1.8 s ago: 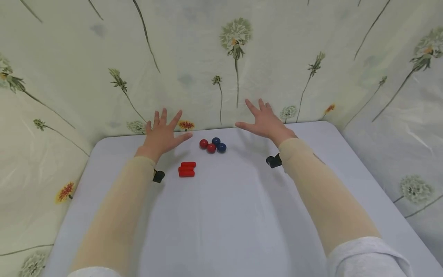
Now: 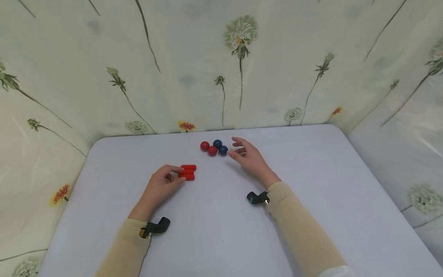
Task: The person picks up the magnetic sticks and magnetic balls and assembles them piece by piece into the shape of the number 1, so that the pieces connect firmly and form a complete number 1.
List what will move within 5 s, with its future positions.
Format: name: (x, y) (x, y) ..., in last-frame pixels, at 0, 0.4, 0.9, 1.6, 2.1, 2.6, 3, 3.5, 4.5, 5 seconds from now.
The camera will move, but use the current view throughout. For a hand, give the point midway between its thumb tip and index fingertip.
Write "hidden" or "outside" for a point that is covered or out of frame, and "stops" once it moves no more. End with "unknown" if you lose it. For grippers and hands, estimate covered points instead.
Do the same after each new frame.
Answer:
red magnetic stick: (187, 177) (187, 177) (187, 177) (188, 178) (189, 178) (188, 179) (190, 181) (194, 183) (213, 179) (220, 171)
left hand: (193, 174) (193, 175) (193, 176) (194, 178) (195, 178) (195, 179) (196, 181) (201, 184) (219, 180) (227, 171)
right hand: (239, 145) (236, 147) (232, 148) (232, 152) (234, 153) stops

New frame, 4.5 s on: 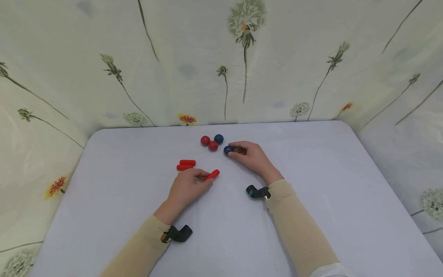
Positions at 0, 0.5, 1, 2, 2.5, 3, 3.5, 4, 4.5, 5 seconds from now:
red magnetic stick: (213, 175) (220, 167) (224, 163) stops
left hand: (220, 176) (228, 168) stops

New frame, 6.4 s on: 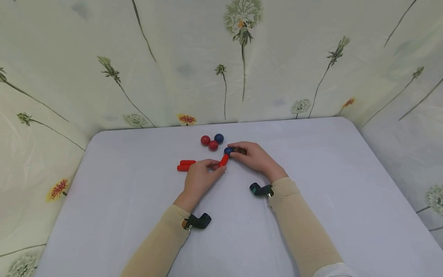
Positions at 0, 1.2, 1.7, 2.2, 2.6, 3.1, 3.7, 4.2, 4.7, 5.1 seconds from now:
red magnetic ball: (206, 141) (206, 141) (206, 141) (206, 141) (206, 141) (205, 140) (200, 138) (198, 146) (201, 157) (208, 168)
left hand: (231, 164) (230, 161) (216, 146) (213, 140) (215, 139) (217, 140) (211, 140) (210, 145) (213, 156) (220, 167)

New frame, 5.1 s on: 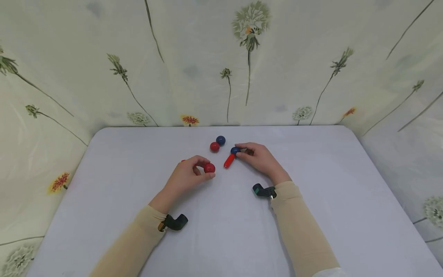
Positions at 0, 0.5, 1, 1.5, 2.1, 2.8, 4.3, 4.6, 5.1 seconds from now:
red magnetic ball: (209, 168) (216, 175) (216, 176) (219, 172) (220, 172) (222, 171) stops
left hand: (220, 168) (227, 175) (227, 175) (229, 172) (231, 172) stops

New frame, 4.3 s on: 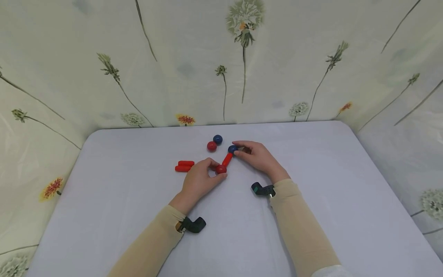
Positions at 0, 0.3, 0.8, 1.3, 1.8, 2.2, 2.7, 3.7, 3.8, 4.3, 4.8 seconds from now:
left hand: (231, 169) (231, 169) (231, 168) (231, 168) (229, 168) (210, 167) (195, 167) stops

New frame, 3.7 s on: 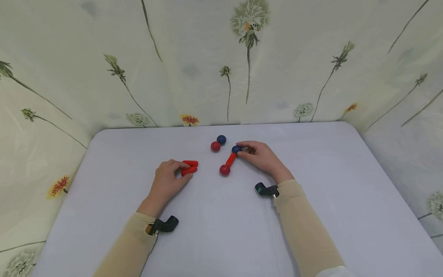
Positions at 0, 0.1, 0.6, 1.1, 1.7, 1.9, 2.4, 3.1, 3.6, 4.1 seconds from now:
red magnetic stick: (189, 171) (189, 171) (189, 170) (188, 169) (200, 176) (207, 177) (213, 180) stops
left hand: (199, 170) (199, 170) (199, 170) (199, 169) (210, 176) (217, 177) (224, 178) stops

